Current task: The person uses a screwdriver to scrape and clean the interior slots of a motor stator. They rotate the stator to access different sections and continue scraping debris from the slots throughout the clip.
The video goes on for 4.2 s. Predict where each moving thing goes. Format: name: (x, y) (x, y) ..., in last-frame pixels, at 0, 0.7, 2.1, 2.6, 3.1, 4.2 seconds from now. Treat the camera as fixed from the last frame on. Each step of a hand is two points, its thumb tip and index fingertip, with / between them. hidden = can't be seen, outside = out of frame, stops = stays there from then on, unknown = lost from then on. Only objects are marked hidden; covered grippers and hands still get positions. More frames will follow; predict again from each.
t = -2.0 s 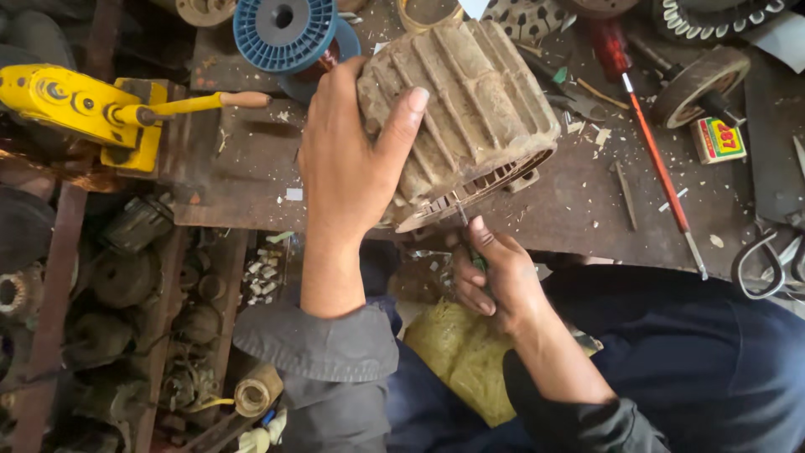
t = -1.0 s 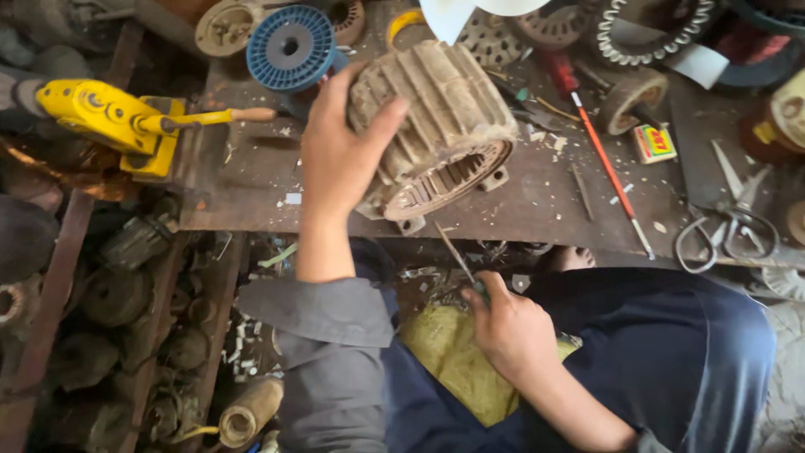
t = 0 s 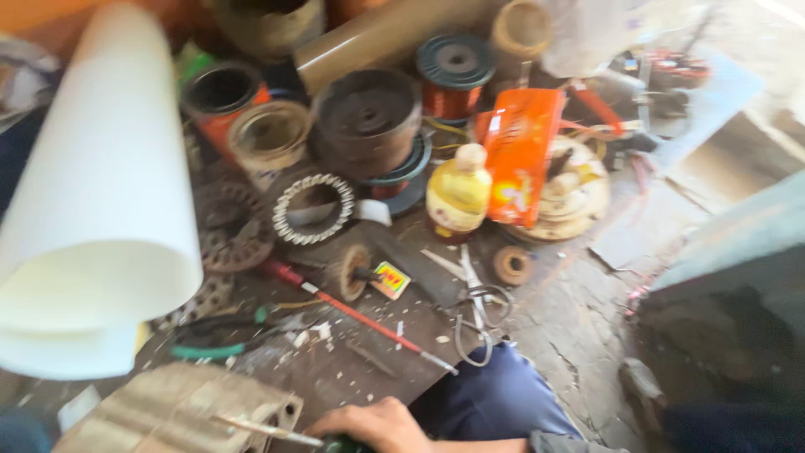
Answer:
ribbed metal motor stator housing: (176, 418) (187, 389) (164, 403) (171, 409) (178, 416) outside
green-handled screwdriver: (312, 440) (288, 410) (273, 431) (283, 445) outside (353, 411)
left hand: (264, 424)/(259, 413) (364, 391)/(352, 381) (357, 398)/(342, 389) (319, 381)/(305, 374) (125, 357)/(127, 343) outside
right hand: (340, 442)/(319, 427) (314, 424)/(307, 417) (298, 452)/(291, 437) unknown

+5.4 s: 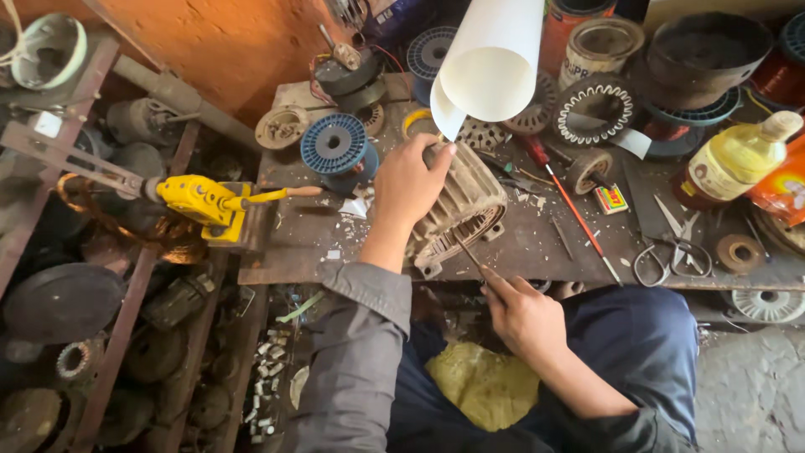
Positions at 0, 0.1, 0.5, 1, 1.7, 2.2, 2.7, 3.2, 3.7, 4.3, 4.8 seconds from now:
green-handled screwdriver: (482, 272) (480, 269) (469, 265) (460, 263) (458, 257) (493, 282) (478, 291) (477, 289) (475, 293) (476, 291) (472, 283)
left hand: (452, 148)/(434, 142) (453, 148)/(433, 141) (457, 159)/(435, 146) (451, 158)/(434, 145) (451, 154)/(434, 143) (434, 149)/(419, 134) (461, 302)/(451, 289) (468, 282)/(459, 260) (469, 285)/(457, 261) (470, 284)/(459, 260) (465, 276)/(461, 260)
right hand: (483, 289)/(481, 264) (485, 292)/(483, 268) (472, 282)/(469, 263) (463, 275)/(454, 248) (461, 276)/(453, 247) (498, 311)/(498, 284) (487, 318)/(486, 290) (490, 312)/(485, 287) (489, 316)/(483, 295) (494, 316)/(485, 297) (487, 310)/(482, 283)

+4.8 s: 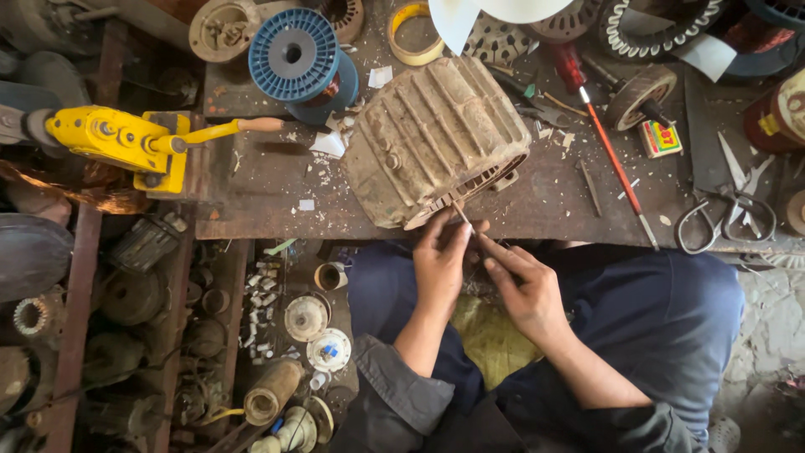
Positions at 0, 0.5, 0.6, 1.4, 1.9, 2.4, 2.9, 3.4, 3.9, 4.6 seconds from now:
ribbed metal motor stator housing: (435, 143) (435, 143) (435, 143) (448, 136) (459, 137) (455, 132) (434, 133) stops
green-handled screwdriver: (474, 234) (463, 229) (461, 224) (461, 225) (466, 234) (502, 251) (483, 249) (477, 246) (475, 248) (472, 231)
left hand: (466, 226)/(462, 205) (347, 169)/(337, 162) (402, 82)/(381, 60) (444, 85)/(418, 53) (451, 94)/(427, 62) (419, 70)/(407, 57) (452, 227)/(421, 196) (460, 218)/(433, 193) (460, 217)/(433, 194) (449, 210)/(436, 192)
right hand: (490, 266)/(486, 235) (471, 259)/(460, 211) (465, 248)/(462, 214) (469, 207)/(447, 212) (466, 211)/(465, 220) (499, 275)/(504, 247) (486, 276)/(485, 241) (476, 276)/(479, 238) (472, 273)/(477, 237) (471, 255)/(476, 221)

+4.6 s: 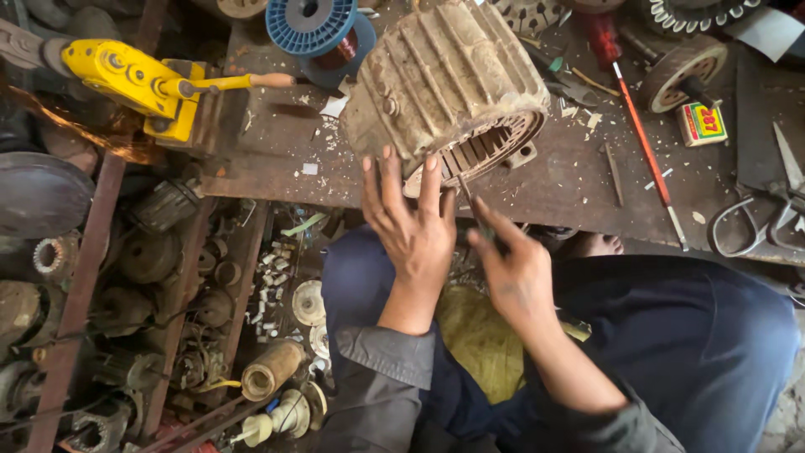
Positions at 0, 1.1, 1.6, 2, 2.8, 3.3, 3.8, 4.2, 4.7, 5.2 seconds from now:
ribbed metal motor stator housing: (445, 98) (444, 104) (445, 107) (443, 103) (451, 116) (450, 106) (457, 99) stops
green-handled screwdriver: (475, 211) (472, 214) (472, 219) (472, 209) (487, 235) (504, 232) (501, 231) (498, 226) (496, 231) (503, 228)
left hand: (453, 186)/(434, 156) (455, 178)/(434, 158) (424, 201)/(354, 170) (350, 78)/(380, 74) (394, 63)/(405, 63) (270, 53)/(281, 41) (389, 84)/(374, 59) (395, 87)/(390, 74) (407, 90)/(387, 80) (408, 91)/(388, 81)
right hand: (470, 237)/(480, 201) (469, 244)/(475, 205) (468, 244)/(476, 198) (464, 219)/(472, 182) (482, 255)/(494, 223) (501, 261)/(512, 225) (498, 256)/(508, 220) (498, 256)/(506, 220) (496, 253)/(504, 219) (511, 251)/(513, 219)

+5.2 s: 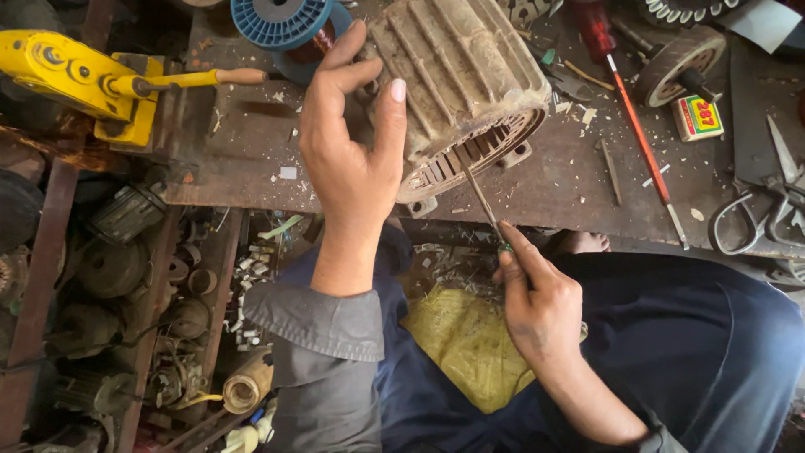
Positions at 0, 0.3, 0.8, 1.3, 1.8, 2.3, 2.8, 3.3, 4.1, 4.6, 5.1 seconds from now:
ribbed metal motor stator housing: (453, 96) (453, 95) (437, 97) (437, 97) (437, 97) (437, 97) (437, 97) (437, 97) (437, 97) (437, 97) (471, 101)
green-handled screwdriver: (498, 230) (499, 234) (496, 240) (492, 231) (489, 222) (487, 221) (489, 218) (489, 223) (493, 233) (490, 228) (483, 218)
left hand: (397, 86)/(374, 76) (397, 84)/(374, 71) (386, 220)/(371, 216) (482, 207)/(468, 174) (485, 207)/(467, 177) (484, 209)/(469, 176) (483, 206)/(477, 170) (481, 205)/(477, 176) (485, 210)/(474, 176) (470, 213)/(461, 196) (475, 2)/outside
right hand: (507, 254)/(507, 221) (507, 253)/(507, 222) (504, 257)/(504, 228) (504, 254)/(506, 225) (501, 252)/(503, 222) (499, 254)/(499, 221) (503, 262)/(497, 224) (504, 265)/(497, 224) (503, 261)/(506, 231) (494, 242)/(492, 225) (481, 223)/(486, 204)

